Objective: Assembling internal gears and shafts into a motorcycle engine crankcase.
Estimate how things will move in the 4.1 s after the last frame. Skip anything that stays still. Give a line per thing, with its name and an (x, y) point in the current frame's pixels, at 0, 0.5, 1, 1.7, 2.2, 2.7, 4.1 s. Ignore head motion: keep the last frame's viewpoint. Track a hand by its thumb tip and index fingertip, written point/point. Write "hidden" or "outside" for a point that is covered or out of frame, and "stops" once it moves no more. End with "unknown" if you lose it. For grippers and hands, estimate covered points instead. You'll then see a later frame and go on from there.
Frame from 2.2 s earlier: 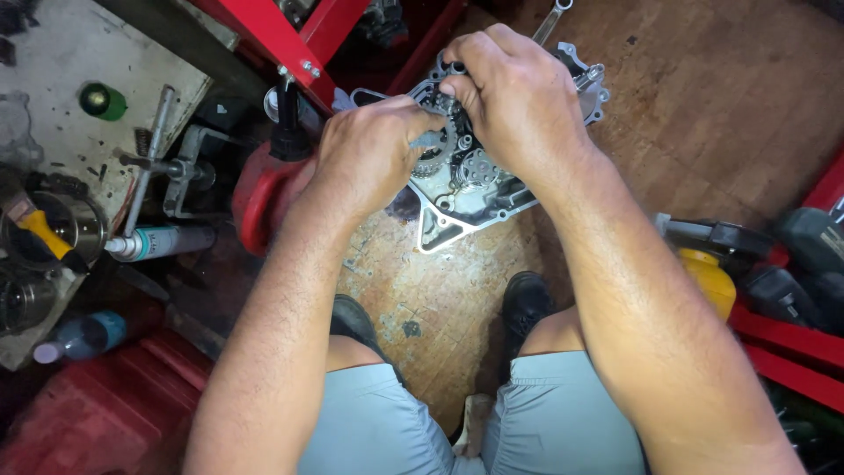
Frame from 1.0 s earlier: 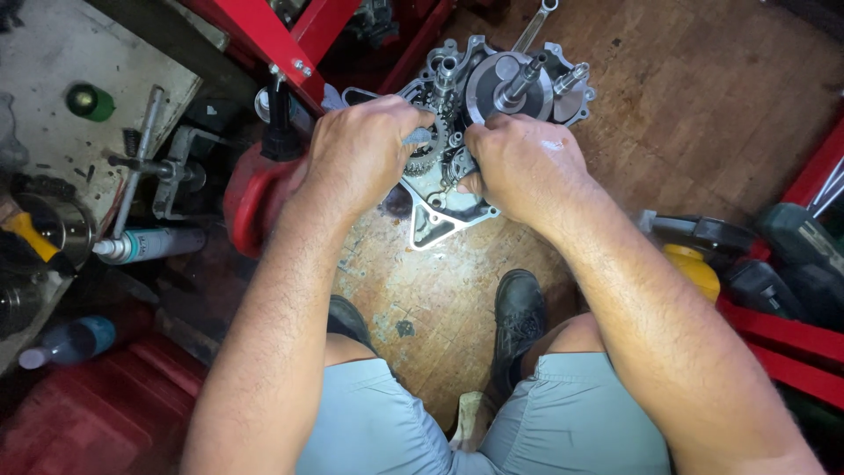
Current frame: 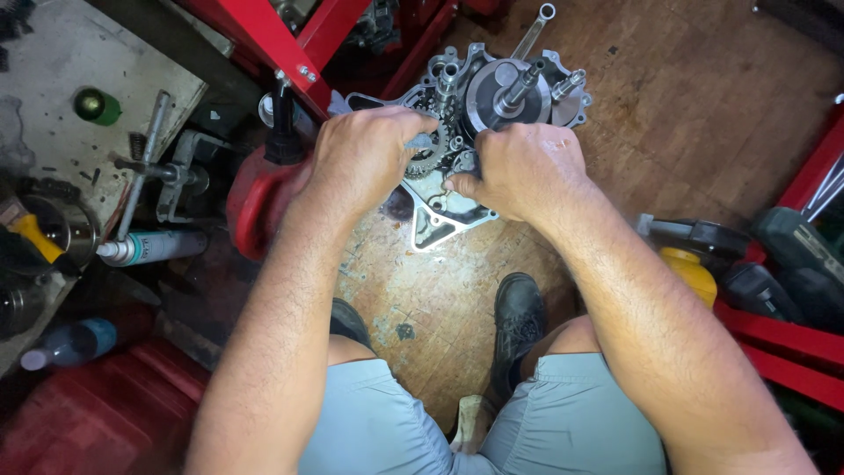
shift drum with star-shaped cam: (464, 162) (464, 170) (464, 170) (458, 170) (450, 175) stops
splined transmission shaft with small gears: (446, 87) (448, 86) (447, 86) (449, 91) (449, 91) (438, 105) (441, 107)
gray rag: (419, 140) (419, 144) (419, 144) (333, 103) (329, 105) (327, 110) (327, 112)
left hand: (412, 138)/(432, 124) (400, 139)/(435, 123) (400, 139)/(435, 126) (421, 138)/(414, 133) (417, 133)/(409, 139) (412, 133)/(405, 140) (411, 137)/(407, 146)
right hand: (454, 185)/(494, 166) (425, 109)/(473, 92) (426, 78)/(469, 85) (468, 191)/(474, 161) (456, 173)/(466, 140) (434, 91)/(480, 77) (430, 110)/(487, 90)

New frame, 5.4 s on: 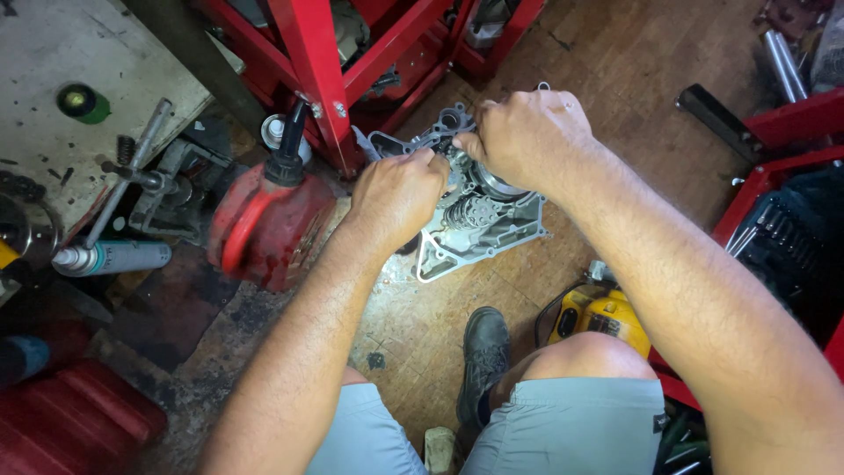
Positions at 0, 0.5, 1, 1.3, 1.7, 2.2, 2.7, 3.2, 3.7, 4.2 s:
splined transmission shaft with small gears: (462, 153) (487, 145) stops
gray rag: (365, 146) (370, 136) (425, 170) (424, 170) (429, 170) (431, 172) (437, 172) (445, 172) (458, 171) (373, 142)
left hand: (427, 183)/(434, 175) (456, 185)/(429, 171) (440, 178)/(433, 159) (439, 178)/(432, 161) (444, 178)/(438, 158) (446, 180)/(440, 159) (451, 181)/(444, 158) (459, 185)/(437, 166) (454, 175)/(450, 169) (447, 170)/(444, 175)
right hand: (453, 138)/(497, 127) (484, 226)/(498, 196) (492, 200)/(497, 192) (477, 203)/(488, 194) (477, 212)/(499, 203) (501, 203)/(489, 202) (474, 221)/(504, 192) (501, 226)/(506, 203) (491, 224)/(499, 195) (486, 225)/(504, 203)

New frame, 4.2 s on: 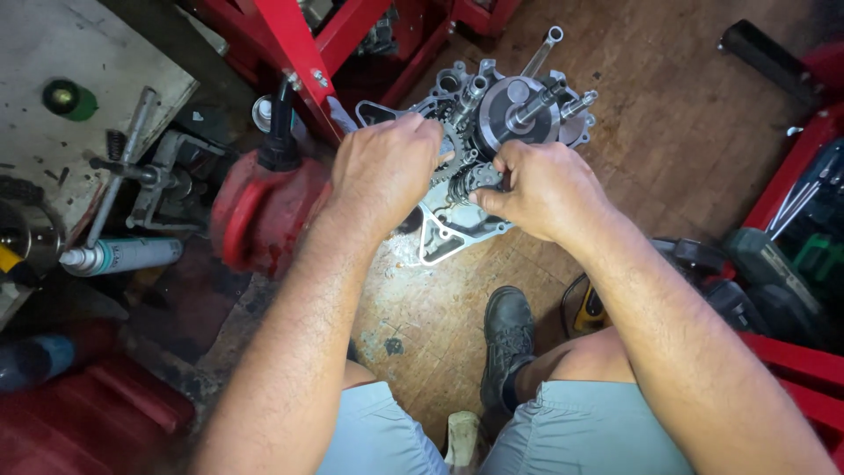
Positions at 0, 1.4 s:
splined transmission shaft with small gears: (470, 103) (450, 120)
left hand: (430, 143)/(428, 150) (416, 158)/(429, 150)
right hand: (482, 203)/(502, 176) (437, 80)/(510, 95)

